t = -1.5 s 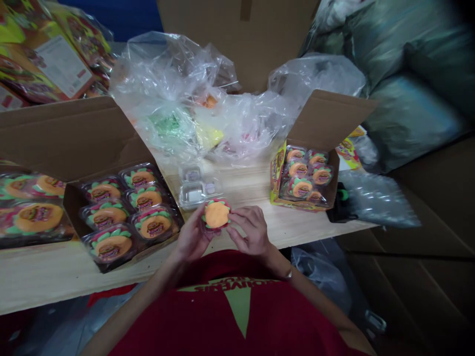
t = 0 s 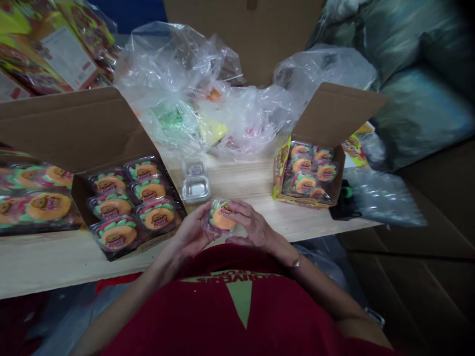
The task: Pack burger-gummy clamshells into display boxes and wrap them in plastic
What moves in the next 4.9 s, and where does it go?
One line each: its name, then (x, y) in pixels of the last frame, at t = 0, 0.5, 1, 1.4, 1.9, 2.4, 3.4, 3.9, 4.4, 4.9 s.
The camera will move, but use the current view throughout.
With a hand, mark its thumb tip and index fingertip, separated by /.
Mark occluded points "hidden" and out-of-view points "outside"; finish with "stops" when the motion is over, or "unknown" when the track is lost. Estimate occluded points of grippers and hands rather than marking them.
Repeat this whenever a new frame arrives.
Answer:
burger gummy in clear clamshell: (223, 216) (228, 214) (232, 241) (234, 244) (235, 241) (241, 245) (248, 258) (245, 250) (241, 237) (243, 247)
left hand: (213, 204)/(223, 207) (219, 215)/(220, 202) (223, 230)/(226, 230) (226, 232)/(227, 234) (227, 231)/(225, 233) (232, 233)/(230, 236) (238, 245)/(235, 252) (239, 232)/(236, 239) (235, 230)/(233, 235) (242, 233)/(235, 241)
right hand: (230, 243)/(229, 219) (239, 218)/(238, 209) (239, 229)/(236, 230) (241, 232)/(240, 234) (236, 226)/(238, 232) (247, 228)/(244, 230) (244, 243)/(251, 248) (246, 232)/(251, 239) (249, 229)/(247, 231) (245, 233)/(249, 238)

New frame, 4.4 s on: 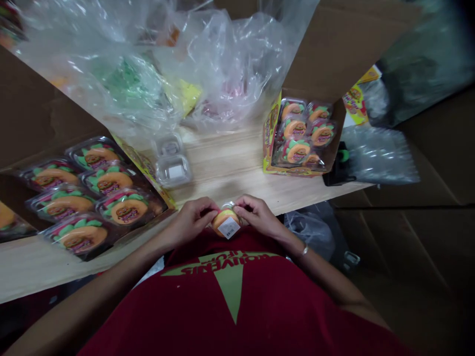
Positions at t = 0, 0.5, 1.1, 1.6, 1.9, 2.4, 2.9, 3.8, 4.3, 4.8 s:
burger gummy in clear clamshell: (226, 222) (227, 234) (225, 235) (229, 233) (231, 235) (232, 230) (232, 228) (236, 232) (235, 233) (238, 219)
left hand: (219, 216)/(218, 221) (225, 220)/(219, 228) (226, 221)/(221, 229) (226, 219)/(225, 224) (229, 222)/(226, 228) (220, 221)/(220, 225) (220, 222)/(216, 229) (231, 218)/(229, 225) (233, 219)/(229, 227) (225, 210)/(225, 211)
right hand: (234, 213)/(233, 214) (230, 218)/(234, 223) (229, 219)/(236, 225) (234, 217)/(235, 221) (233, 219)/(234, 224) (242, 215)/(245, 220) (236, 212)/(233, 217) (239, 216)/(240, 222) (239, 215)/(238, 221) (244, 204)/(246, 209)

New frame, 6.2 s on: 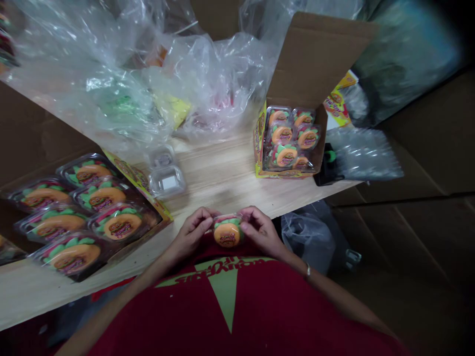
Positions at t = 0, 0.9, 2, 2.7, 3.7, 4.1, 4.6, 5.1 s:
burger gummy in clear clamshell: (227, 230) (235, 238) (269, 238) (272, 240) (265, 247) (265, 252) (262, 253) (253, 213)
left hand: (213, 219)/(210, 226) (236, 231)/(237, 223) (276, 221)/(266, 228) (279, 224)/(268, 229) (269, 228)/(260, 232) (269, 233)/(261, 239) (270, 236)/(260, 242) (255, 217)/(251, 202)
right hand: (242, 218)/(239, 217) (245, 224)/(245, 226) (336, 166)/(333, 170) (336, 177)/(334, 185) (271, 227)/(272, 219) (268, 239)/(271, 245) (266, 237)/(273, 248) (269, 209)/(263, 206)

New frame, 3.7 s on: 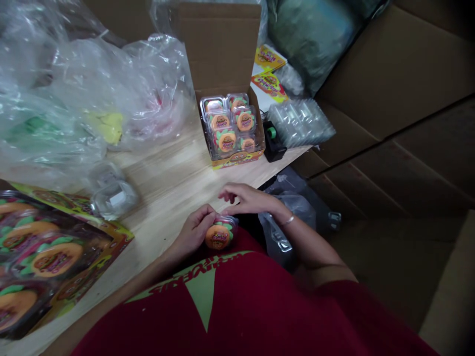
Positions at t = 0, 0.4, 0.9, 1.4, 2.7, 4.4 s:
burger gummy in clear clamshell: (220, 233) (220, 239) (219, 241) (204, 205) (208, 227) (228, 170)
small yellow display box of burger gummies: (232, 128) (232, 128) (232, 128) (232, 128) (232, 128) (206, 158)
left hand: (219, 214)/(215, 221) (220, 219)/(217, 227) (221, 221)/(216, 231) (199, 208)/(201, 195) (198, 226)/(202, 216) (185, 169)/(181, 163)
right hand: (223, 212)/(225, 205) (221, 224)/(228, 230) (222, 224)/(232, 232) (216, 197)/(217, 196) (217, 209)/(220, 213) (228, 170)/(239, 143)

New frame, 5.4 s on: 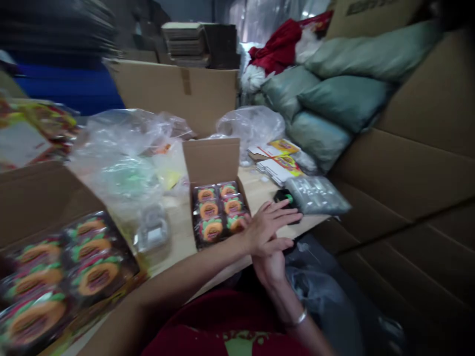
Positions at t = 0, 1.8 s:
left hand: (292, 244)/(302, 216) (282, 252)/(291, 254)
right hand: (266, 231)/(259, 207) (269, 285)/(272, 256)

